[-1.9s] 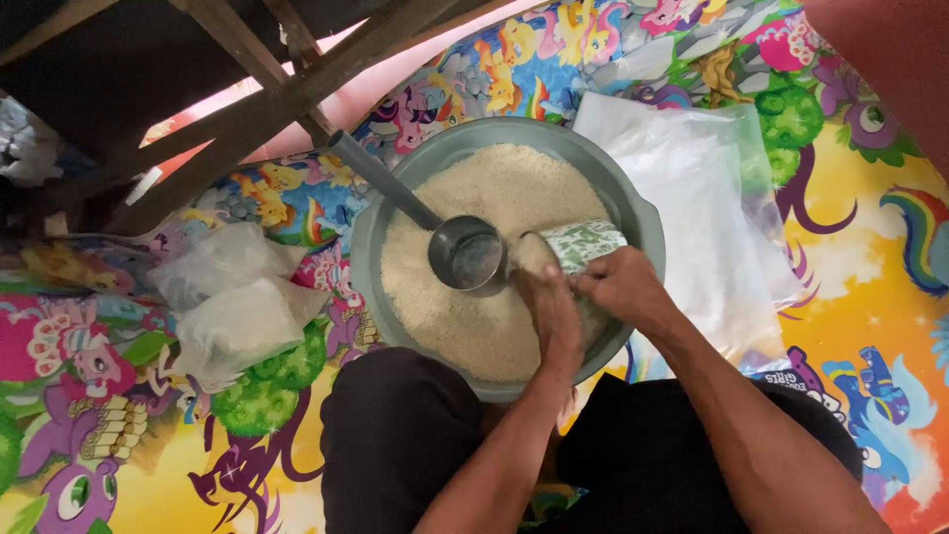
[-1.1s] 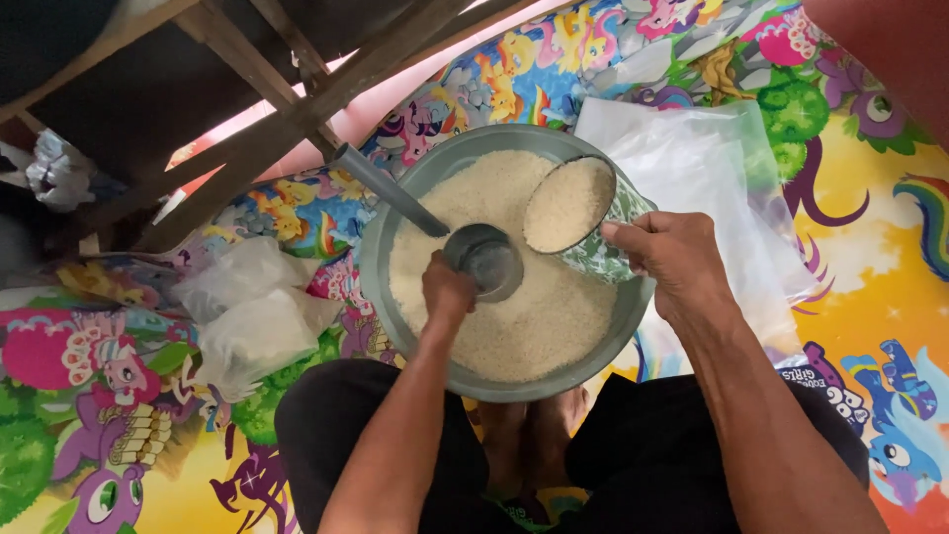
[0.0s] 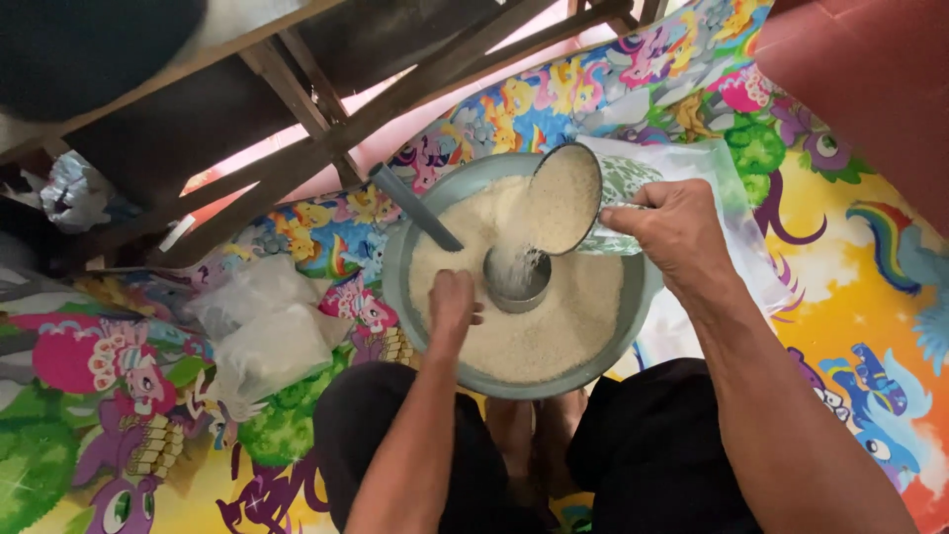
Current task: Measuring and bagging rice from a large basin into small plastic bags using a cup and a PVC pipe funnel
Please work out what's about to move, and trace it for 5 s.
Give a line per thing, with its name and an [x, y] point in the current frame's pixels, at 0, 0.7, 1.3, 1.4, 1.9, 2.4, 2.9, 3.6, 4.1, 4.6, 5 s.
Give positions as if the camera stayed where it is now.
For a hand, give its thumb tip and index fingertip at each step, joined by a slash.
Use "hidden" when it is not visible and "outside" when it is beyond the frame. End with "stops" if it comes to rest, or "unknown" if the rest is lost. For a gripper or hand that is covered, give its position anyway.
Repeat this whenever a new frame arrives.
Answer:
green and white enamel mug: [589, 200] [574, 194] [575, 190] [573, 190] [557, 186] [568, 184] [559, 189] [550, 186] [549, 183] [563, 179] [559, 181]
left hand: [464, 279]/[456, 277] [401, 299]/[396, 300] [378, 322]/[373, 327] [381, 318]/[376, 323] [378, 327]/[378, 325] [384, 318]/[380, 318] [383, 323]/[381, 319] [400, 311]/[387, 315] [389, 307]/[383, 316] [387, 326]/[380, 321] [392, 314]/[384, 315]
right hand: [599, 217]/[624, 229] [595, 205]/[615, 214] [589, 204]/[619, 205] [590, 202]/[620, 206] [573, 203]/[603, 208] [583, 205]/[610, 207] [573, 209]/[598, 216] [565, 212]/[591, 221] stops

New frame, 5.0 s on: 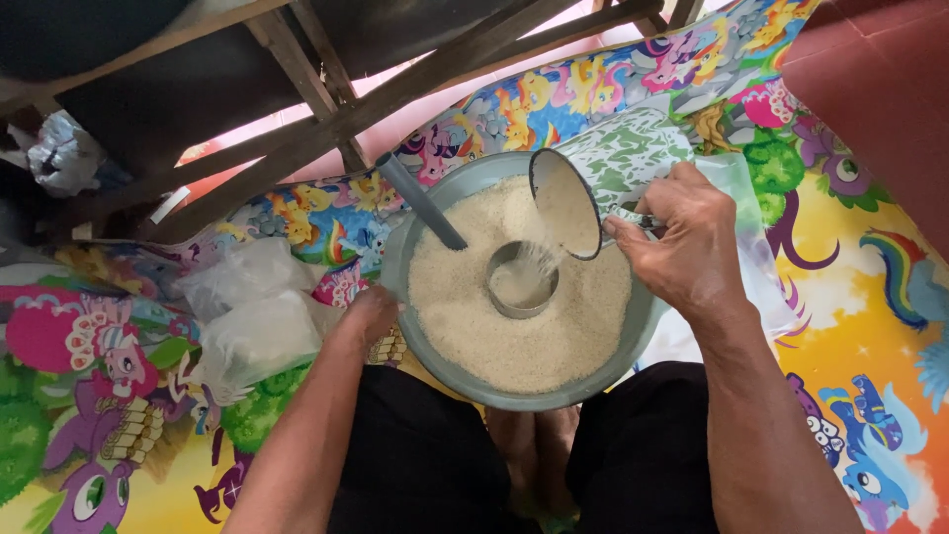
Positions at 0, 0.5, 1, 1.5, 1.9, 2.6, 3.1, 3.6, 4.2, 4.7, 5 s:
left hand: [403, 302]/[394, 303] [395, 320]/[388, 306] [403, 295]/[392, 301] [391, 303]/[384, 306] [396, 303]/[388, 308] [390, 308]/[387, 307] [385, 306]/[382, 306] [386, 310]/[382, 311] [378, 307]/[375, 308] [385, 312]/[380, 313] [381, 310]/[375, 317]
right hand: [601, 219]/[638, 228] [599, 220]/[634, 234] [600, 214]/[637, 227] [602, 210]/[637, 225] [598, 214]/[635, 229] [583, 221]/[620, 237] [597, 210]/[631, 227] [598, 213]/[630, 228] [583, 219]/[623, 237] stops

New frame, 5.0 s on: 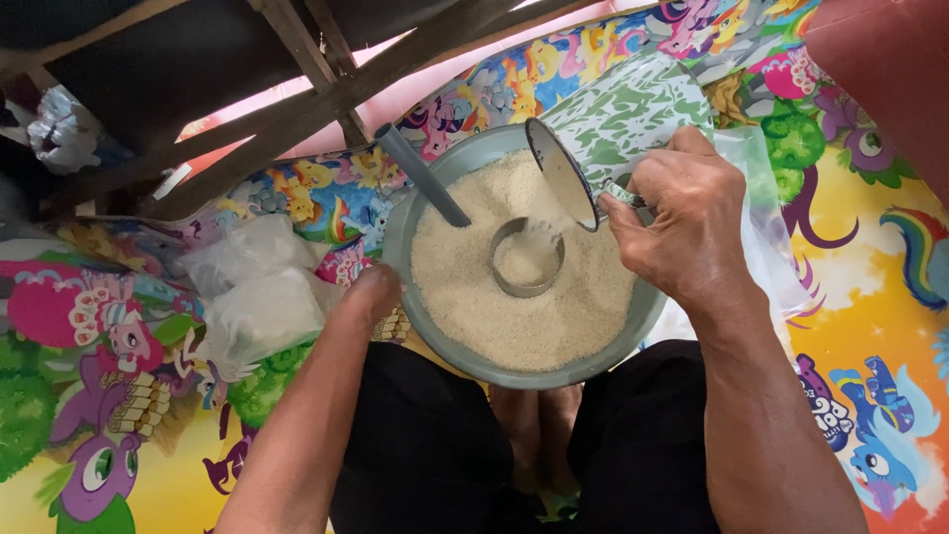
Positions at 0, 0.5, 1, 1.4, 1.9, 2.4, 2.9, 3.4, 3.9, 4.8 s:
green and white enamel mug: [617, 135] [614, 131] [607, 131] [620, 127] [621, 121] [613, 119] [611, 115] [614, 111] [600, 113] [584, 118]
right hand: [599, 189]/[634, 209] [594, 192]/[630, 211] [587, 191]/[624, 212] [596, 187]/[631, 208] [599, 186]/[630, 205] [605, 195]/[631, 208] [601, 193]/[628, 205] [602, 189]/[629, 205] [588, 197]/[618, 210] [575, 199]/[602, 209]

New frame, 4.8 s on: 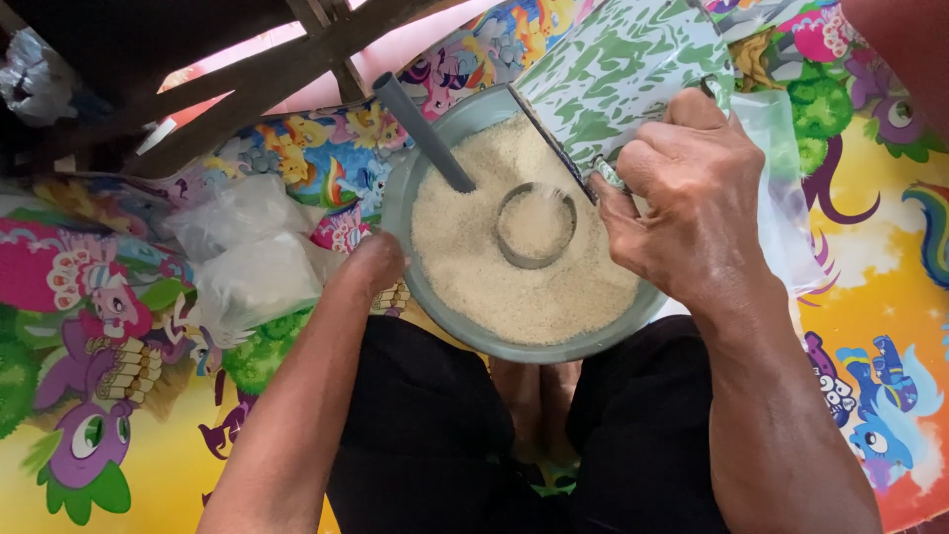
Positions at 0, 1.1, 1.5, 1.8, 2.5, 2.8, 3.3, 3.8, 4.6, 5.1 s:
green and white enamel mug: [623, 85] [618, 87] [616, 90] [606, 90] [613, 100] [619, 105] [605, 108] [654, 137] [605, 248] [600, 243]
left hand: [406, 260]/[381, 261] [404, 264]/[384, 270] [411, 266]/[392, 268] [405, 269]/[392, 268] [406, 270]/[386, 268] [406, 269]/[386, 269] [403, 273]/[384, 272] [429, 257]/[423, 263] [573, 316]/[549, 299] [611, 298]/[605, 289]
right hand: [604, 180]/[637, 195] [601, 175]/[628, 188] [598, 179]/[626, 192] [592, 180]/[624, 196] [611, 183]/[626, 210] [618, 191]/[631, 214] [594, 197]/[608, 210] [655, 210]/[662, 224] [586, 298]/[593, 303] [609, 277]/[622, 273]

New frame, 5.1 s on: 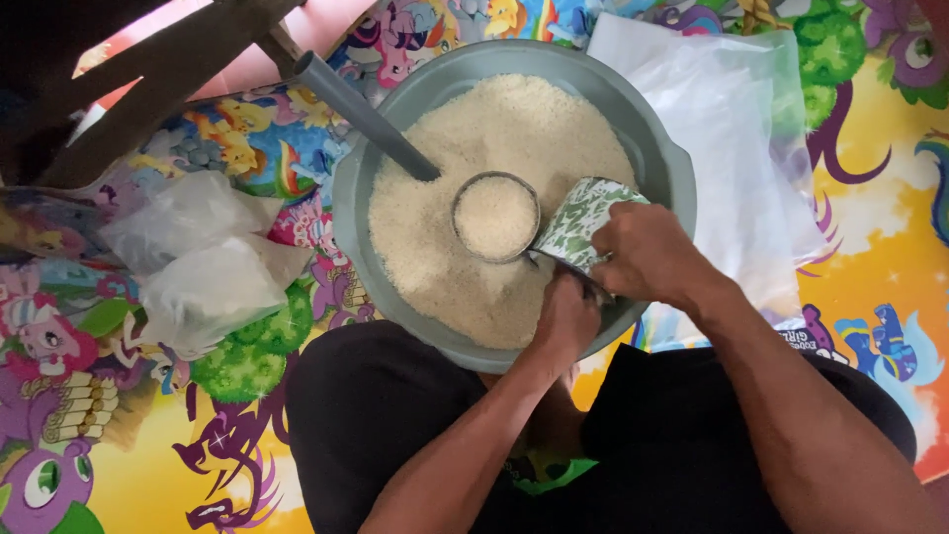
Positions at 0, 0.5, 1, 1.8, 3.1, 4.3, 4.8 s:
green and white enamel mug: [589, 233] [599, 239] [633, 190] [523, 129] [530, 120] [617, 148] [602, 204]
left hand: [602, 293]/[595, 281] [590, 295]/[589, 260] [517, 304]/[523, 299] [525, 314]/[528, 304] [528, 315]/[529, 306] [521, 319]/[529, 307] [530, 316]/[527, 302]
right hand: [599, 271]/[613, 266] [621, 261]/[642, 263] [651, 217]/[663, 205] [554, 186]/[580, 188] [566, 183]/[574, 185] [698, 141]/[720, 161] [642, 182]/[654, 198]

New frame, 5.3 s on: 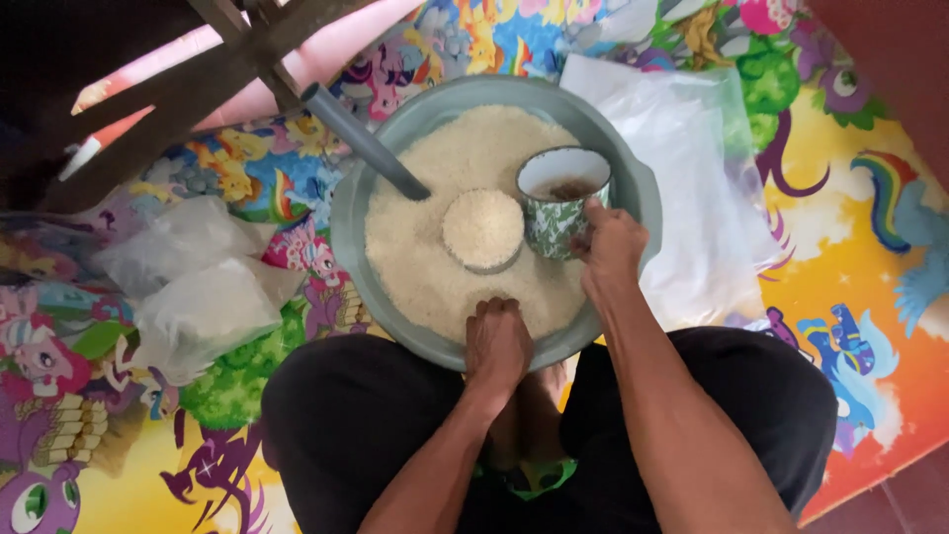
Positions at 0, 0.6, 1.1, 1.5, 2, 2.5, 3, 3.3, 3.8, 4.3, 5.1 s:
gray PVC pipe: [366, 142] [366, 142] [381, 139] [406, 130] [357, 85] [516, 171] [527, 196] [518, 201] [493, 216] [486, 229] [479, 257]
left hand: [517, 318]/[517, 315] [399, 174]/[370, 169] [390, 133]/[347, 115] [421, 135]/[404, 109] [363, 85]/[347, 86] [516, 145]/[499, 146] [508, 141]/[485, 135] [493, 148]/[468, 147] [457, 174]/[427, 170] [441, 202]/[415, 203] [426, 241]/[404, 244]
right hand: [592, 198]/[595, 217] [744, 183]/[754, 173] [719, 202]/[728, 183] [698, 203]/[702, 185] [673, 203]/[674, 185] [556, 239]/[570, 210] [546, 258]/[566, 235] [540, 259]/[559, 239] [532, 269]/[541, 236] [542, 272]/[538, 241] [537, 283]/[533, 254]

